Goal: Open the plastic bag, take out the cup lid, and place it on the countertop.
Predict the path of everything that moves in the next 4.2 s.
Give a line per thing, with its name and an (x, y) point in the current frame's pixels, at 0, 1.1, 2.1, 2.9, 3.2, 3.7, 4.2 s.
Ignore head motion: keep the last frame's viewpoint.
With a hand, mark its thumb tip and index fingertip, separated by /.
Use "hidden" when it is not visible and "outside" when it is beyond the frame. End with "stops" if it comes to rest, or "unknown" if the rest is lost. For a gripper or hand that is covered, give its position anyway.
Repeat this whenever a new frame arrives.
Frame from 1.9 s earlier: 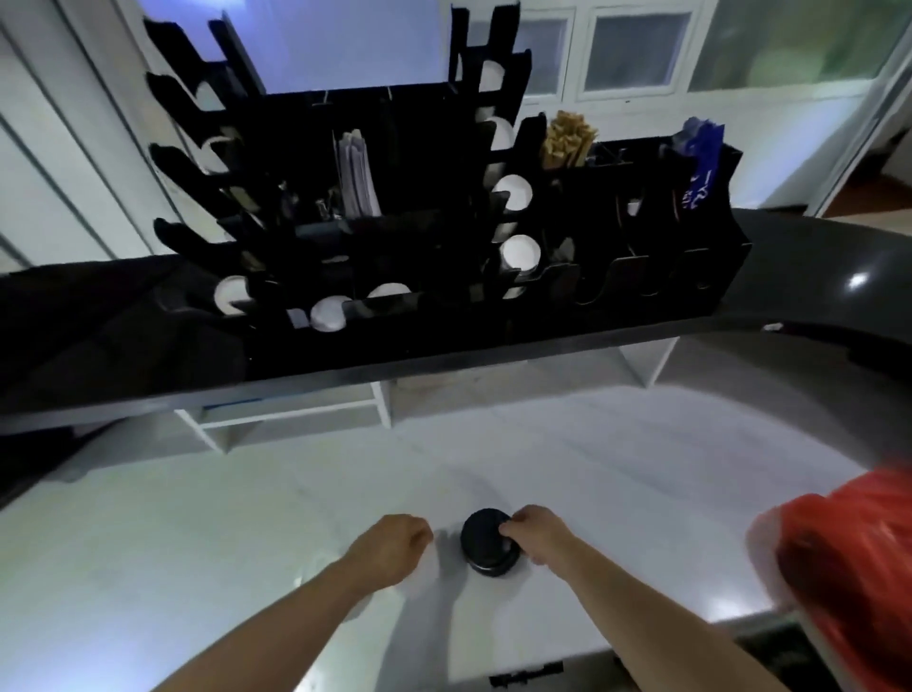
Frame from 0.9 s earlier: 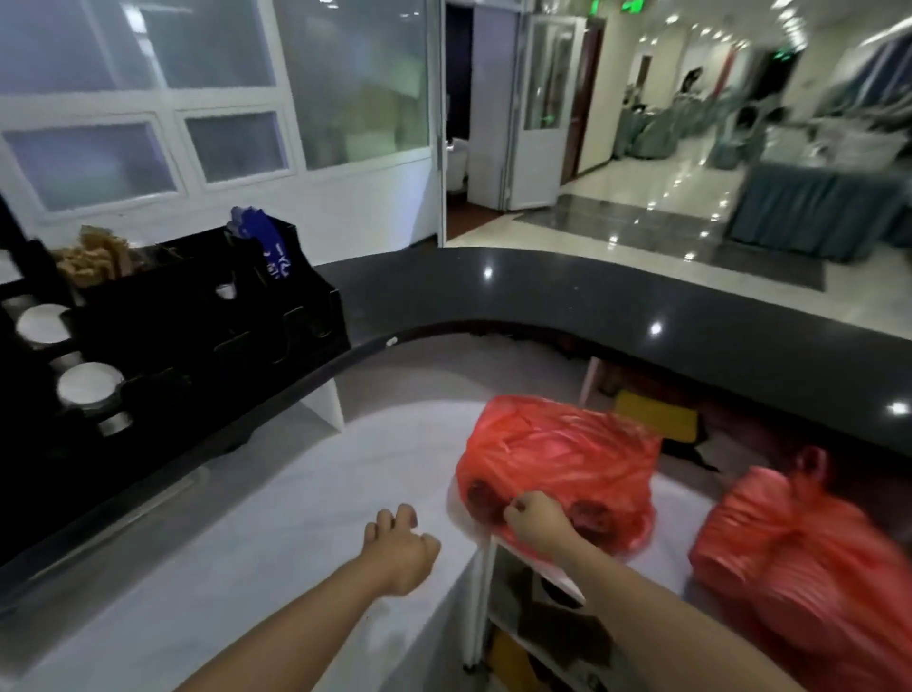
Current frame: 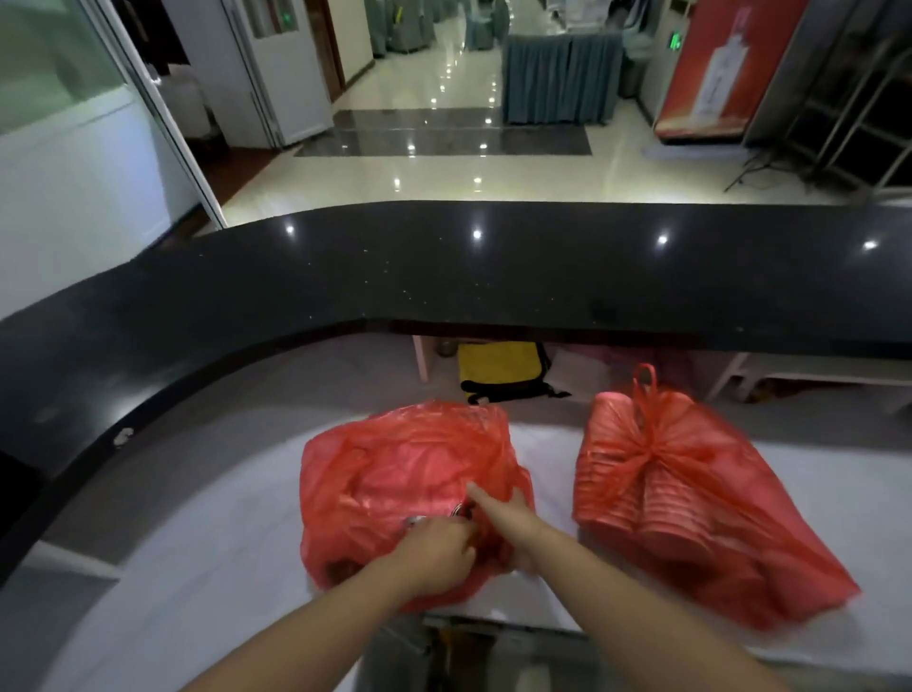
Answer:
black cup lid stack: hidden (451, 479) (306, 528) outside outside stops
red plastic bag for lids: (410, 492) (391, 495) (408, 477) (408, 477) (408, 477) (408, 477) (404, 488)
left hand: (463, 549)/(465, 549) (459, 480)/(448, 466) (298, 539)/(278, 537) outside outside (280, 620)/(293, 590) (422, 591)/(404, 536)
right hand: (463, 487)/(501, 490) (501, 474)/(483, 482) (329, 518)/(326, 507) outside outside (349, 499)/(367, 509) (404, 474)/(415, 477)

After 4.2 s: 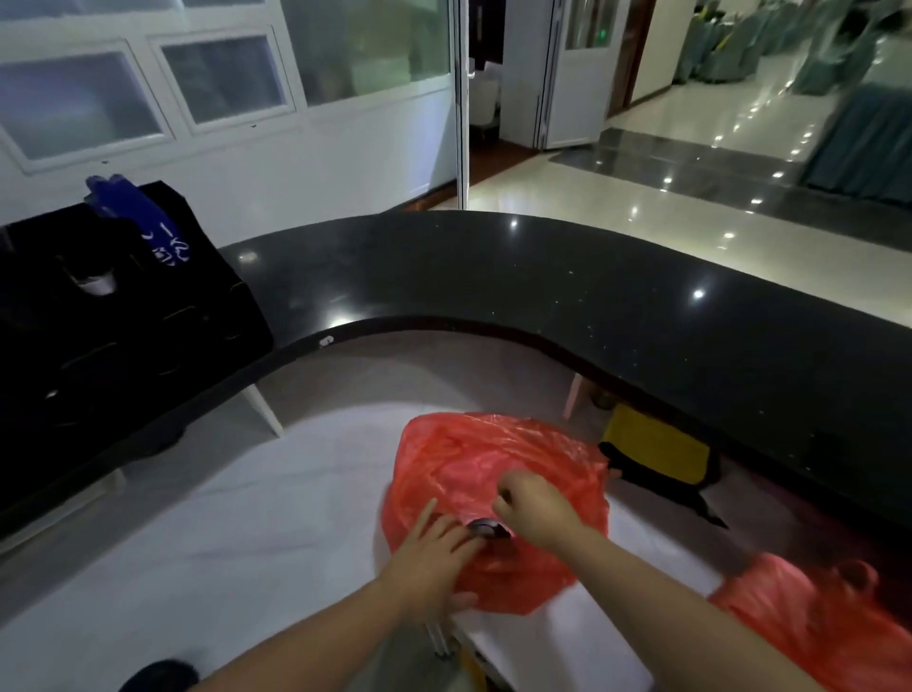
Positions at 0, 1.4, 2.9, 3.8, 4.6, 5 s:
black cup lid stack: (489, 529) (447, 461) (239, 622) stops
black cup lid stack: hidden hidden hidden hidden (437, 511) (489, 479)
red plastic bag for lids: (496, 507) (497, 521) (488, 518) (481, 511) (490, 490) (509, 481)
left hand: (465, 612)/(474, 551) (392, 540)/(398, 528) (376, 536)/(383, 520) (404, 539)/(395, 534) (405, 534)/(404, 515) (420, 480)/(417, 475)
right hand: (502, 497)/(510, 506) (454, 461)/(470, 444) (459, 480)/(472, 499) (436, 514)/(442, 520) (430, 509)/(441, 513) (483, 470)/(509, 471)

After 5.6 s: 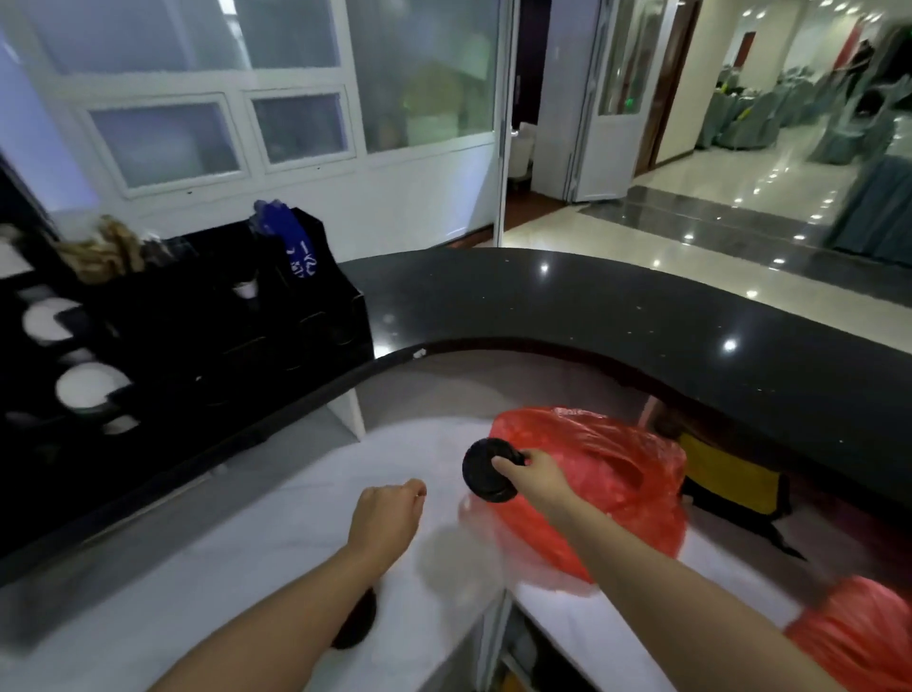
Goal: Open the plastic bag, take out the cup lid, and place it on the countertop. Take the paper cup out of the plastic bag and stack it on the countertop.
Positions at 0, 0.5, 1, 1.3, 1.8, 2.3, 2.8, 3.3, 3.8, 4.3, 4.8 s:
black cup lid stack: (492, 469) (410, 558) (401, 545) stops
red plastic bag for cups: (858, 635) (858, 635) (858, 635) (858, 635) outside outside outside outside outside outside outside
left hand: (413, 494)/(420, 493) (314, 609)/(325, 606) (447, 554)/(427, 576) (596, 590)/(573, 606) (909, 685)/(899, 676) (905, 685)/(900, 667) outside outside outside outside outside
right hand: (495, 466)/(502, 470) (420, 547)/(438, 563) (556, 517)/(568, 544) (767, 591)/(790, 622) outside outside/(909, 676) outside outside outside outside outside

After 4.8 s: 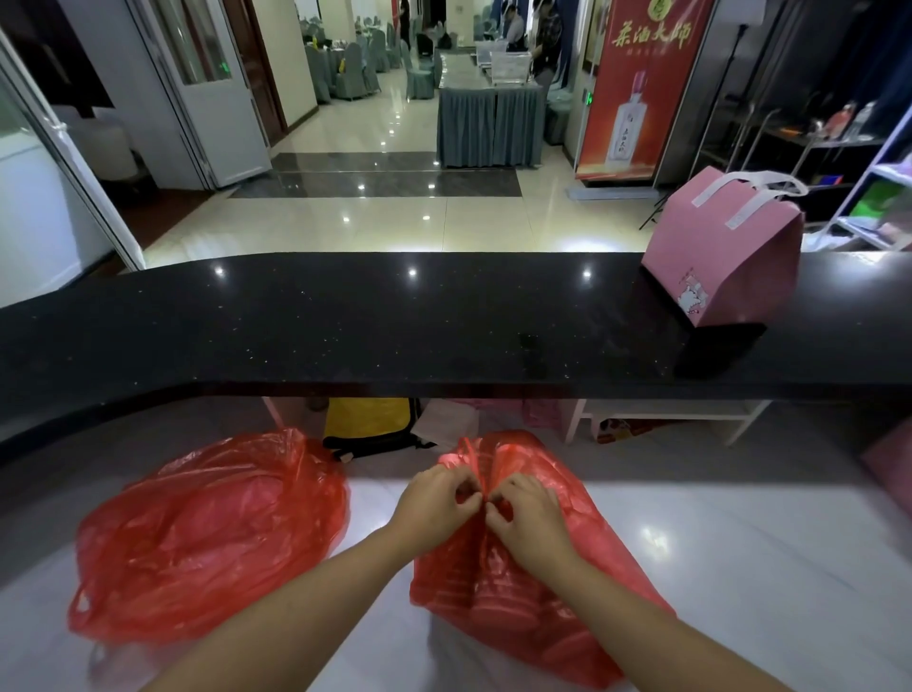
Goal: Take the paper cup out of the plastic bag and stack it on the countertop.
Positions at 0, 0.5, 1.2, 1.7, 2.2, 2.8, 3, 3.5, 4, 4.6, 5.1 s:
red plastic bag for cups: (524, 571) (518, 564) (525, 566) (518, 563) (509, 572) (515, 555) (513, 556) (511, 572) (508, 565) (512, 567) (518, 567)
tan paper cup stack: hidden hidden hidden (486, 556) (486, 556) (486, 556) (486, 556) (486, 556) (497, 548) (497, 562) (464, 577)
left hand: (477, 494)/(477, 493) (438, 467)/(436, 474) (455, 533)/(463, 498) (358, 541)/(355, 533) (418, 508)/(424, 474) (442, 547)/(446, 510) (449, 597)/(457, 569) (459, 675)/(470, 646) (479, 529)/(474, 531) (523, 599)/(464, 525) (496, 607)/(440, 555)
right hand: (485, 506)/(486, 505) (524, 539)/(532, 561) (491, 516)/(469, 495) (581, 501)/(570, 499) (459, 541)/(442, 508) (504, 622)/(494, 621) (487, 650)/(493, 654) (492, 530)/(489, 497) (568, 571)/(554, 575) (573, 599)/(559, 599) (527, 592)/(515, 582)

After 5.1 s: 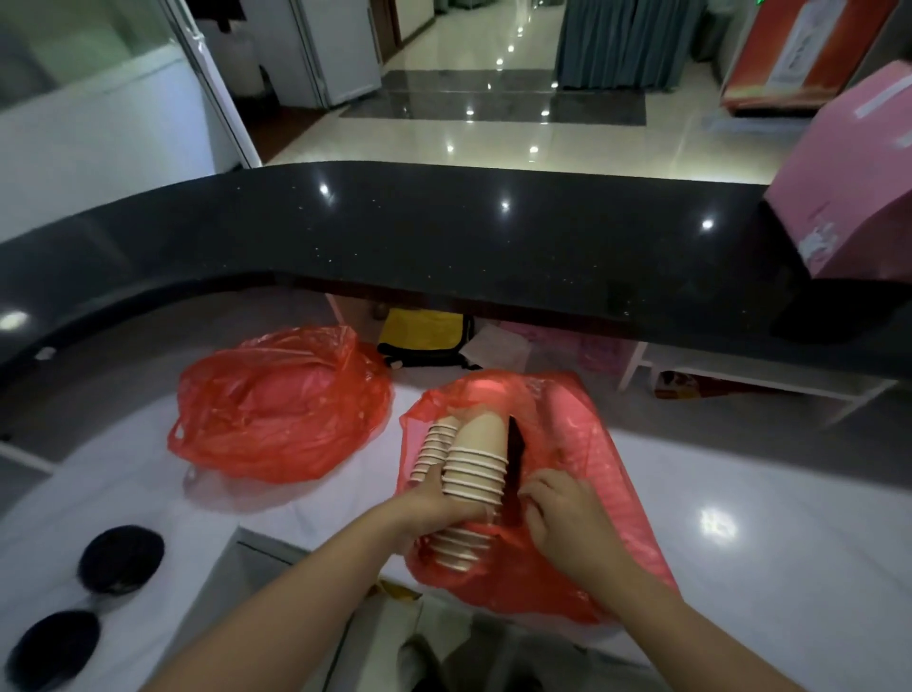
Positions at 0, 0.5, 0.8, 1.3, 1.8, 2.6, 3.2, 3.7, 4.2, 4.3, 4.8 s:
red plastic bag for cups: (534, 492) (526, 469) (526, 469) (526, 469) (526, 469) (526, 469) (500, 494) (505, 497) (515, 511) stops
tan paper cup stack: (472, 482) (383, 439) (171, 476) outside outside outside stops
tan paper cup stack: (433, 448) (433, 448) (433, 448) (433, 448) (433, 448) (433, 448) (446, 454) (450, 441) (380, 482) (333, 493) outside
left hand: (494, 514)/(457, 461) (394, 520)/(362, 430) (201, 543)/(127, 467) outside outside (68, 604)/(60, 639) (426, 443)/(424, 449) (456, 464)/(414, 421) (375, 503)/(356, 486) (322, 520)/(314, 501) outside
right hand: (531, 511)/(521, 499) (369, 490)/(403, 414) (158, 531)/(177, 435) outside outside (129, 502)/(142, 515) (458, 405)/(451, 397) (483, 421)/(470, 412) (415, 458)/(401, 453) (375, 472)/(361, 467) outside

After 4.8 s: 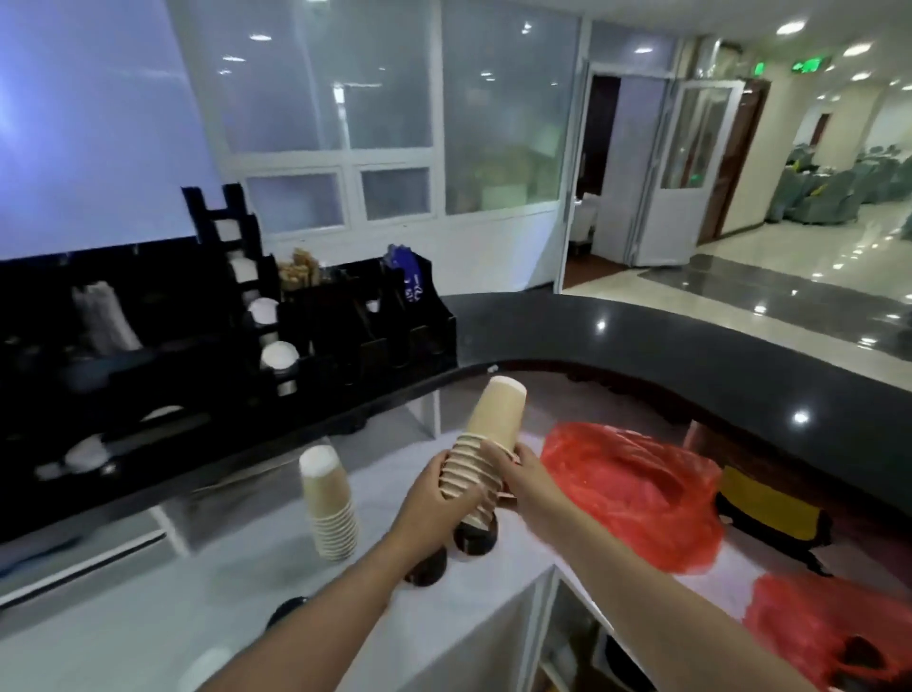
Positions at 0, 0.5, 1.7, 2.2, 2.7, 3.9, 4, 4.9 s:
red plastic bag for cups: (829, 635) (829, 635) (829, 635) (829, 635) (829, 635) outside outside outside
tan paper cup stack: (483, 449) (312, 394) (317, 470) (317, 465) (319, 453) stops
black paper cup stack: (885, 672) (885, 672) (885, 672) (885, 672) (885, 672) (889, 682) (890, 679) (571, 643)
left hand: (487, 490)/(469, 455) (304, 431)/(309, 398) (319, 398)/(313, 412) (345, 388)/(337, 402) (584, 518)/(571, 535) outside/(847, 686) outside/(849, 686) (567, 673)/(534, 624)
right hand: (479, 446)/(487, 446) (302, 414)/(321, 371) (301, 474)/(307, 442) (384, 435)/(392, 450) (673, 518)/(692, 535) outside outside (589, 649)/(592, 641)

